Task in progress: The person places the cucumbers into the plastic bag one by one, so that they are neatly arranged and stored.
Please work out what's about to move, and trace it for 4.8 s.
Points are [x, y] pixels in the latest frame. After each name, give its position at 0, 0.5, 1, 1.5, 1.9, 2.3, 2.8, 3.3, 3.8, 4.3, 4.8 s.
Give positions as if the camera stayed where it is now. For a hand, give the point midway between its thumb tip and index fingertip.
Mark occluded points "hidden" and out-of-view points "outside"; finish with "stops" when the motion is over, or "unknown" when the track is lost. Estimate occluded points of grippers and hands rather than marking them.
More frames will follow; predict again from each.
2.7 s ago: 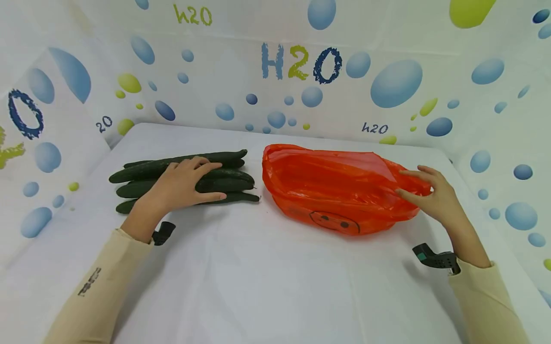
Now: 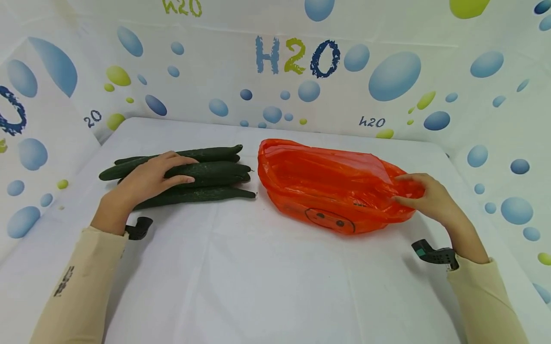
dark green cucumber: [183, 173] [186, 165] [192, 163] [213, 161] [228, 157] [244, 158] [271, 156] [303, 159] [335, 161] [360, 173] [356, 177]
left hand: [187, 173] [191, 166] [196, 164] [216, 162] [231, 161] [249, 163] [274, 162] [304, 165] [332, 166] [355, 175] [351, 180]

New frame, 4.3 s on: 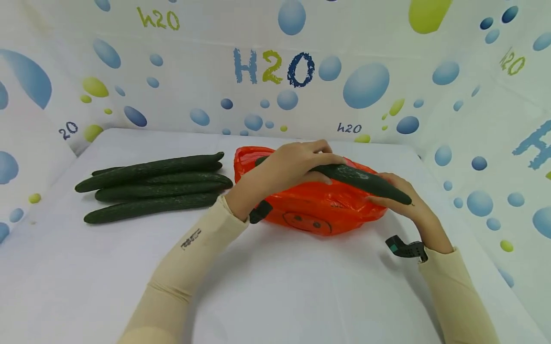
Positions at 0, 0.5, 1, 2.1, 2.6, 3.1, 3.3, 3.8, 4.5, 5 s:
dark green cucumber: [334, 171] [331, 177] [322, 181] [308, 185] [305, 190] [304, 193] stops
left hand: [330, 174] [328, 180] [320, 185] [309, 189] [309, 194] [301, 192] [296, 192] [288, 193] [275, 191] [259, 206]

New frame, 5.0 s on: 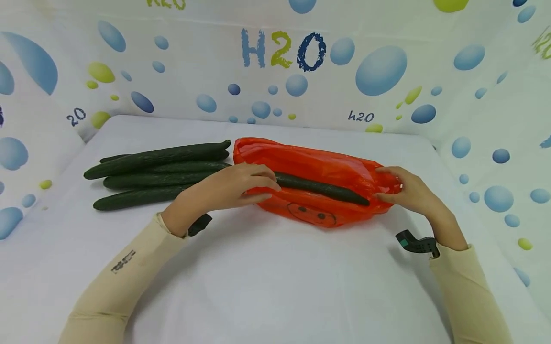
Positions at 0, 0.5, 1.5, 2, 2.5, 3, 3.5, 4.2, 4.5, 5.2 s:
thick dark green cucumber: [158, 157] [158, 157] [158, 157] [158, 157] [155, 155] [155, 155] [154, 155] [156, 155] [157, 148] [158, 144]
left hand: [265, 197] [238, 195] [196, 164] [183, 162] [172, 159] [162, 154] [161, 154] [161, 152] [160, 147] [161, 142]

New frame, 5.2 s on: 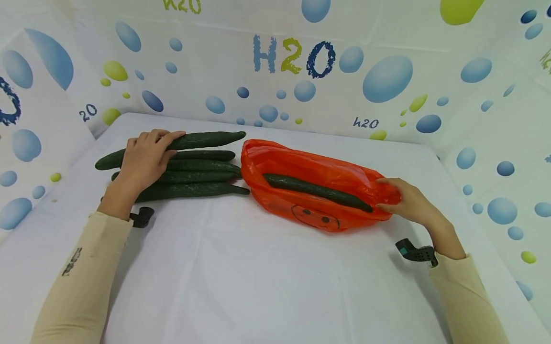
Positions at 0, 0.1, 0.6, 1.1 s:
thick dark green cucumber: [170, 143] [171, 142] [180, 138] [193, 137]
left hand: [173, 142] [174, 141] [182, 138] [192, 137]

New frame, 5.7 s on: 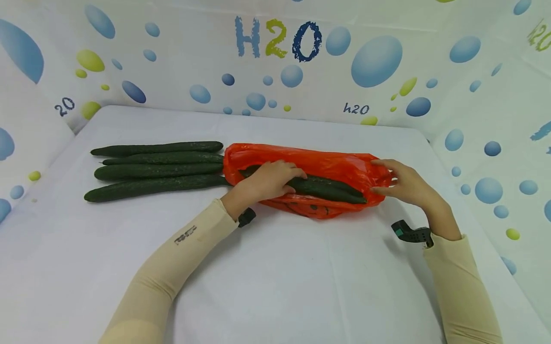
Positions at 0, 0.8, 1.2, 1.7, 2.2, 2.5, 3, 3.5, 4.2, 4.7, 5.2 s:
dark green cucumber with tapered neck: [159, 183] [159, 183] [159, 183] [159, 183] [159, 183] [159, 183] [159, 183] [159, 186] [161, 188] [162, 188] [170, 190]
left hand: [294, 186] [286, 188] [273, 187] [259, 186] [232, 192] [209, 187] [189, 184] [185, 186] [184, 192] [185, 193] [190, 196]

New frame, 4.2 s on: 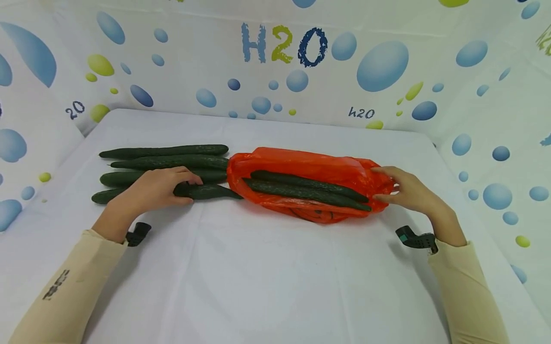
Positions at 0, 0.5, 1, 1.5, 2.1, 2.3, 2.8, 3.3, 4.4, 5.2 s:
dark green cucumber with tapered neck: [167, 191] [169, 191] [176, 192] [191, 195] [224, 187] [236, 183] [272, 175] [304, 173] [348, 182] [337, 177]
left hand: [189, 194] [190, 196] [195, 199] [208, 201] [240, 194] [251, 192] [286, 186] [313, 183] [353, 188] [354, 183]

